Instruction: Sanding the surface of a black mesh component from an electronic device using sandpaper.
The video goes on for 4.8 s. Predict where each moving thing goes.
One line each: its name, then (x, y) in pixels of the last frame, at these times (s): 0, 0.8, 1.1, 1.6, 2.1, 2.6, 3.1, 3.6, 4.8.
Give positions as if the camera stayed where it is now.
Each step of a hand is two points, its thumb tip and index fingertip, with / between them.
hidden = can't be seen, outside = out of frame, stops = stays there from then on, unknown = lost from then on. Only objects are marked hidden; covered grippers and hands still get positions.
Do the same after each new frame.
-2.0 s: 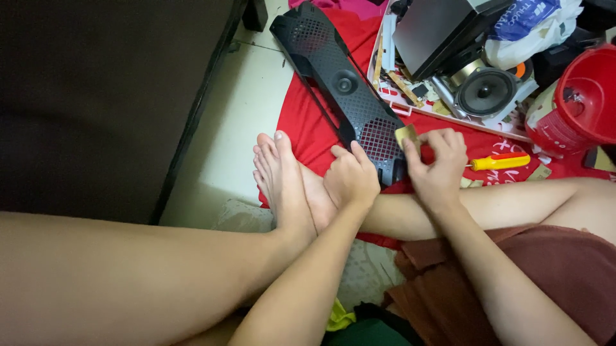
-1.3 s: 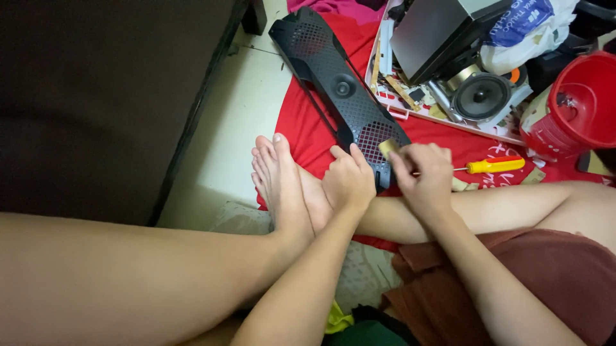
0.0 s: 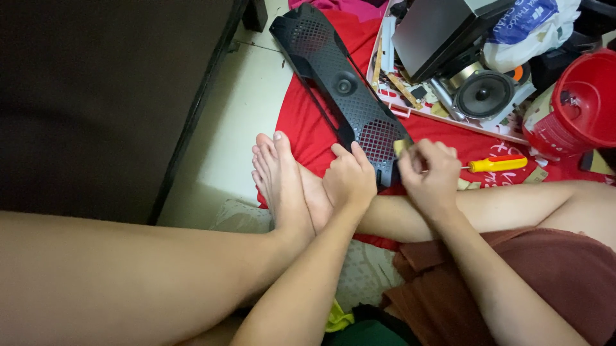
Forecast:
small yellowish sandpaper piece: (401, 147) (411, 147) (409, 148) (406, 147) (398, 155) (407, 150) (402, 154) (405, 153) (385, 161)
right hand: (406, 151)/(411, 165) (412, 153)/(417, 164) (411, 156)/(417, 165) (409, 152)/(415, 162) (403, 161)/(411, 171) (411, 157)/(415, 166) (408, 159)/(414, 170) (410, 158)/(415, 169) (390, 166)/(398, 175)

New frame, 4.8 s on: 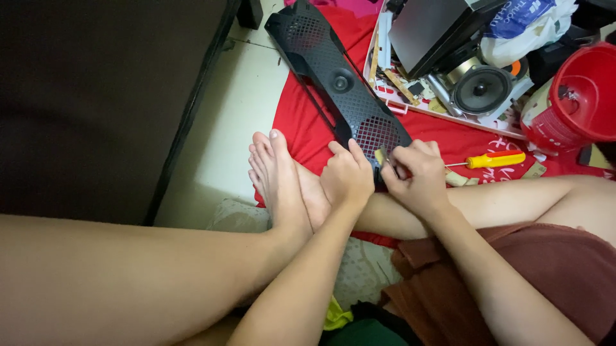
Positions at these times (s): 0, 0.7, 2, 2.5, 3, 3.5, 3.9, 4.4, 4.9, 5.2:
small yellowish sandpaper piece: (381, 156) (382, 147) (333, 82) (392, 157) (385, 112) (357, 114) (398, 142) (399, 141) (383, 153) (376, 162)
right hand: (386, 161)/(394, 170) (384, 151)/(392, 151) (337, 86)/(346, 85) (392, 160)/(405, 162) (385, 115)/(396, 118) (361, 115)/(371, 118) (397, 147)/(404, 150) (400, 145)/(408, 151) (380, 156)/(399, 148) (370, 170)/(398, 130)

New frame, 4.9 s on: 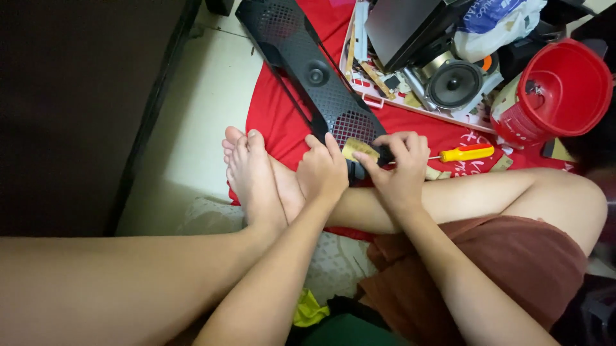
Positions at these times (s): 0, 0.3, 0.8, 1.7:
small yellowish sandpaper piece: (359, 150) (351, 160) (356, 157) (325, 127)
left hand: (329, 137)/(315, 145) (327, 136)/(315, 146) (346, 133)/(318, 146) (333, 118)/(302, 137)
right hand: (355, 154)/(375, 145) (346, 167)/(374, 127) (349, 163)/(381, 121) (353, 162)/(378, 127)

